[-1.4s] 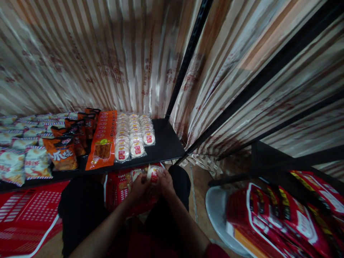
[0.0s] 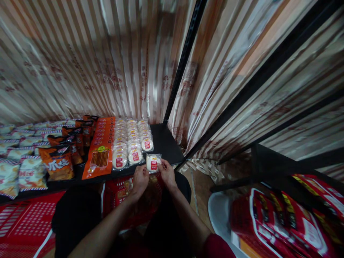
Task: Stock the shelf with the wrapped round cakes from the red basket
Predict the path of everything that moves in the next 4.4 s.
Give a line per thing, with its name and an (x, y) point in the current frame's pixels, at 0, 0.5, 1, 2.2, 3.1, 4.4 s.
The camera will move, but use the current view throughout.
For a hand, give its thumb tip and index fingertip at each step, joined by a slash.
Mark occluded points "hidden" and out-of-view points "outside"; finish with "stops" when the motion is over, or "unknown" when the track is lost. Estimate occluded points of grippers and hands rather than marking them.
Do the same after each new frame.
wrapped round white cake with red label: (154, 163) (152, 155) (151, 150) (148, 147) stops
left hand: (146, 171)/(148, 167) (148, 164)/(149, 159) (149, 163)/(149, 155) (153, 165)/(151, 156) (153, 169)/(154, 159) (135, 190)/(135, 190)
right hand: (158, 164)/(159, 160) (157, 155)/(157, 152) (156, 151)/(155, 148) (154, 148)/(153, 146) (156, 151)/(157, 147) (140, 187)/(140, 183)

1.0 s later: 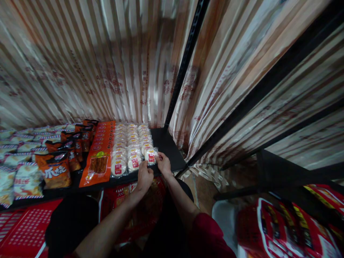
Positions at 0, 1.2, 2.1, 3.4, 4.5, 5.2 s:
left hand: (149, 170)/(150, 161) (153, 172)/(151, 162) (153, 176)/(154, 166) (134, 199)/(134, 198) (135, 198)/(134, 195) (133, 197)/(134, 195)
right hand: (156, 157)/(156, 154) (154, 154)/(154, 152) (156, 157)/(158, 153) (139, 195)/(139, 190) (144, 193)/(142, 189) (149, 195)/(146, 189)

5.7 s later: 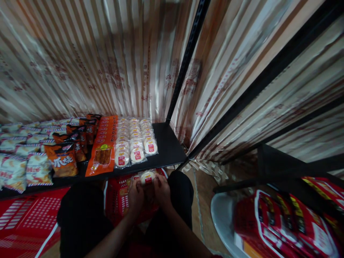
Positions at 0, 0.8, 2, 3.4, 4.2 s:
wrapped round white cake with red label: (148, 178) (154, 161) (153, 152) stops
left hand: (138, 182)/(141, 181) (145, 171)/(147, 165) (151, 168)/(151, 157) (153, 171)/(154, 160) (154, 182)/(158, 175)
right hand: (157, 179)/(154, 174) (163, 162)/(160, 157) (160, 155)/(160, 149) (158, 158)/(159, 151) (160, 174)/(155, 171)

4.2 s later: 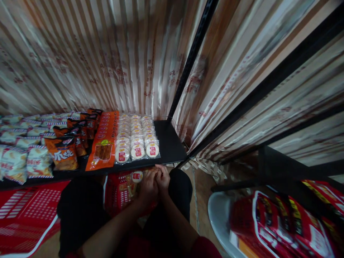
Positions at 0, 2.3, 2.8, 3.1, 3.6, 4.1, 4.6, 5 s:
wrapped round white cake with red label: (137, 176) hidden (143, 179) (143, 179) (142, 174) (140, 162) (139, 157) (138, 157)

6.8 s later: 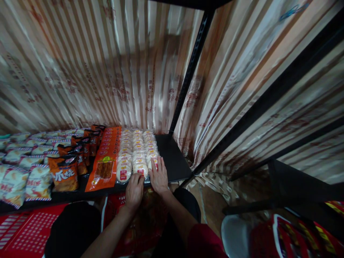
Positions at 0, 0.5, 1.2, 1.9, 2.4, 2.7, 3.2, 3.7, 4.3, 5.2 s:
left hand: (141, 181)/(145, 178) (142, 180)/(145, 177) (141, 174)/(141, 163) (142, 169)/(143, 159) (142, 167)/(142, 157) (141, 167)/(141, 157) (141, 167)/(141, 157) (142, 162)/(141, 153) (139, 157)/(136, 147) (136, 157)/(135, 148)
right hand: (151, 170)/(152, 159) (147, 172)/(151, 160) (146, 170)/(147, 158) (146, 168)/(147, 158) (146, 169)/(146, 158) (145, 169)/(145, 158) (145, 169)/(145, 158) (149, 166)/(150, 155) (145, 154)/(147, 145) (142, 154)/(144, 145)

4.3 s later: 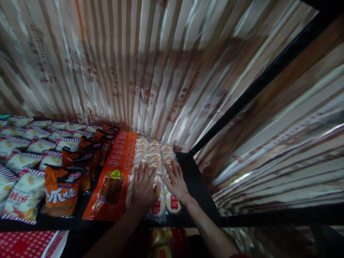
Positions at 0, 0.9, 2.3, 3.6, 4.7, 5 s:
left hand: (157, 183)/(155, 168) (154, 182)/(152, 168) (157, 174)/(152, 160) (157, 173)/(150, 159) (149, 171)/(143, 160) (148, 171)/(143, 161)
right hand: (163, 177)/(165, 165) (159, 176)/(162, 164) (158, 163)/(161, 152) (160, 161)/(160, 152) (132, 148)/(130, 145) (133, 148)/(131, 144)

